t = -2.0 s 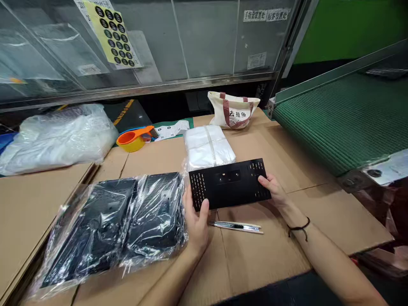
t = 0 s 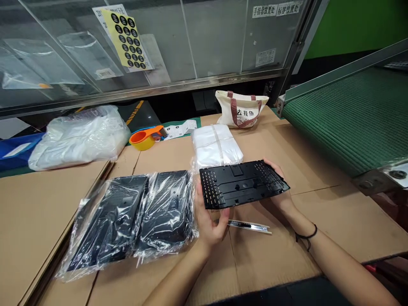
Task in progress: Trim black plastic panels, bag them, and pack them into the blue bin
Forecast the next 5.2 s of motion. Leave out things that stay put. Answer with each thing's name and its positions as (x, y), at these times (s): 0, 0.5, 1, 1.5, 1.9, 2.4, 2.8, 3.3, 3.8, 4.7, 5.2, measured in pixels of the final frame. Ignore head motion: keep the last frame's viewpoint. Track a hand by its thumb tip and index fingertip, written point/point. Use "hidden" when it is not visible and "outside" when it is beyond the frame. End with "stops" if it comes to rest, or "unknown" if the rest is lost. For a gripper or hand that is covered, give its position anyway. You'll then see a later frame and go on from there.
black plastic panel: (242, 184) (242, 181) (233, 186) (261, 148) (259, 148) (261, 148) (261, 148) (259, 152) (257, 152) (242, 165) (254, 184)
clear plastic bag: hidden hidden hidden hidden hidden hidden hidden (210, 159) (211, 160) (206, 157) (217, 173)
left hand: (226, 207)/(199, 184) (220, 201)/(198, 180) (215, 198)/(192, 180) (223, 205)/(225, 190) (211, 165)/(212, 164) (202, 163)/(206, 164) (205, 165)/(208, 168) (209, 158)/(209, 161) (205, 163)/(209, 167) (198, 139)/(198, 142) (209, 162)/(209, 168)
right hand: (266, 173)/(264, 160) (260, 181)/(274, 156) (258, 183)/(252, 178) (274, 164)/(271, 160) (277, 164)/(273, 159) (278, 164)/(273, 161) (279, 165)/(274, 162) (273, 168)/(269, 164) (273, 168)/(268, 165) (255, 183)/(261, 190) (287, 197)/(276, 191)

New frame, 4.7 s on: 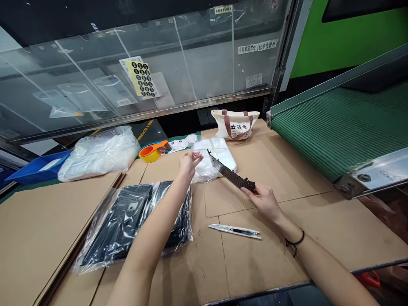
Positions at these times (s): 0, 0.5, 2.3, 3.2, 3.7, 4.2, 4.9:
black plastic panel: (231, 173) (242, 189) (241, 190) (188, 205) (179, 208) (168, 210) (164, 214)
clear plastic bag: (203, 167) (212, 181) (241, 193) (193, 206) (182, 209) (170, 211) (165, 215)
left hand: (196, 152)/(196, 154) (203, 171)/(204, 177) (213, 254)/(204, 228) (178, 243)/(167, 224) (151, 247)/(155, 257) (133, 260)/(135, 265) (125, 274)/(128, 275)
right hand: (242, 189)/(249, 196) (266, 201)/(261, 196) (226, 241)/(225, 228) (190, 243)/(180, 230) (176, 246)/(167, 235) (159, 242)/(156, 230) (185, 240)/(176, 226)

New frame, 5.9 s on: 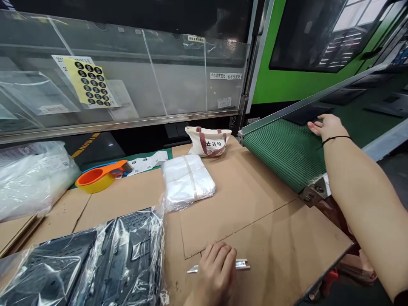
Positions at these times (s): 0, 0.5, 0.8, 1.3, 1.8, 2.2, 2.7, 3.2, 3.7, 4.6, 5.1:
black plastic panel: (307, 114) (297, 110) (288, 106) (204, 257) (199, 279) (202, 277) (206, 277) (204, 278) (204, 279) (203, 281) (208, 265)
silver utility knife: (237, 265) (237, 265) (237, 265) (237, 265) (223, 206) (216, 218) (219, 215) (218, 224) (220, 213) (221, 213) (233, 196)
left hand: (230, 257)/(239, 254) (229, 257)/(238, 256) (221, 253)/(223, 246) (191, 222)/(193, 222) (193, 227)/(196, 230) (198, 224)/(203, 228) (202, 223)/(205, 229) (202, 224)/(201, 232) (203, 223)/(206, 229) (203, 224)/(207, 230) (195, 221)/(198, 222)

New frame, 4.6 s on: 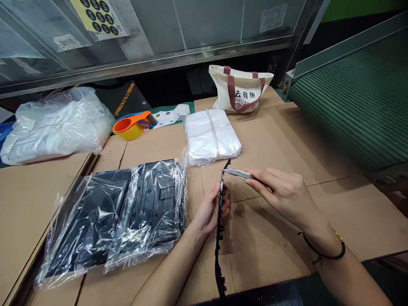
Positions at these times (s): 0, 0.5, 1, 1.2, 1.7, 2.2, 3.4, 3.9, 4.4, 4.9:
black plastic panel: (219, 229) (225, 219) (221, 183) (217, 173) (240, 179) (240, 187) (242, 171) (243, 171) (240, 171) (227, 169)
silver utility knife: (246, 176) (263, 159) (249, 220) stops
left hand: (223, 183)/(226, 188) (215, 178)/(217, 180) (195, 180)/(191, 171) (196, 181)/(192, 173) (200, 185)/(178, 169) (197, 186)/(199, 177) (187, 190)/(195, 164) (186, 190)/(197, 164) (199, 181)/(192, 163) (199, 179)/(192, 166)
right hand: (250, 182)/(245, 174) (259, 161)/(256, 158) (241, 192)/(239, 188) (253, 168)/(246, 170) (270, 153)/(265, 154) (266, 155)/(262, 158) (279, 149)/(269, 150) (277, 148)/(271, 150) (275, 152)/(265, 152) (257, 162)/(251, 160)

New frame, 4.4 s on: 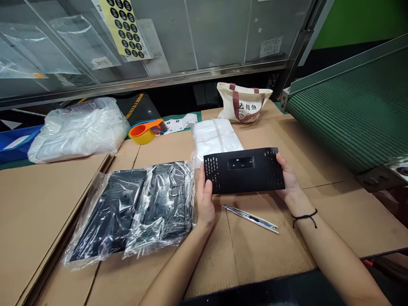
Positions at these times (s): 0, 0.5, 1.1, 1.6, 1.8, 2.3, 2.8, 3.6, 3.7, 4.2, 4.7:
black plastic panel: (244, 171) (233, 170) (235, 169) (236, 167) (237, 167) (236, 170) (271, 138) (282, 135) (282, 135) (281, 134) (257, 144)
left hand: (208, 179)/(202, 164) (208, 177)/(201, 166) (210, 186)/(193, 166) (211, 186)/(191, 167) (212, 187)/(192, 167) (216, 187)/(192, 167) (223, 186)/(220, 171) (207, 159)/(208, 161) (207, 160)/(208, 163) (207, 149)/(209, 151) (208, 150)/(208, 154)
right hand: (274, 155)/(266, 156) (259, 164)/(253, 162) (255, 166)/(267, 144) (257, 169)/(279, 146) (255, 168)/(278, 145) (253, 167)/(255, 153) (298, 143)/(293, 142) (295, 144)/(296, 143) (296, 144)/(297, 143) (295, 144)/(293, 142) (269, 157)/(266, 151)

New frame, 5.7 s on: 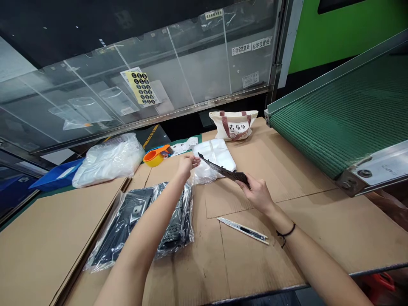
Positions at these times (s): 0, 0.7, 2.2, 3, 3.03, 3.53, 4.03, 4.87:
black plastic panel: (223, 171) (228, 204) (232, 216) (225, 216) (222, 219) (224, 205) (241, 189) (213, 209)
clear plastic bag: (204, 171) (196, 197) (202, 181) (202, 194) (199, 197) (217, 204) (243, 193) (216, 210)
left hand: (199, 154)/(198, 159) (197, 175)/(198, 183) (215, 200)/(217, 184) (221, 217)/(226, 199) (222, 218)/(227, 199) (240, 243)/(249, 221) (239, 281)/(248, 258) (165, 196)/(170, 183)
right hand: (236, 181)/(236, 182) (255, 202)/(252, 198) (237, 248)/(238, 237) (233, 242)/(235, 232) (230, 244)/(232, 234) (235, 239)/(238, 241) (248, 226)/(242, 220) (239, 238)/(236, 216)

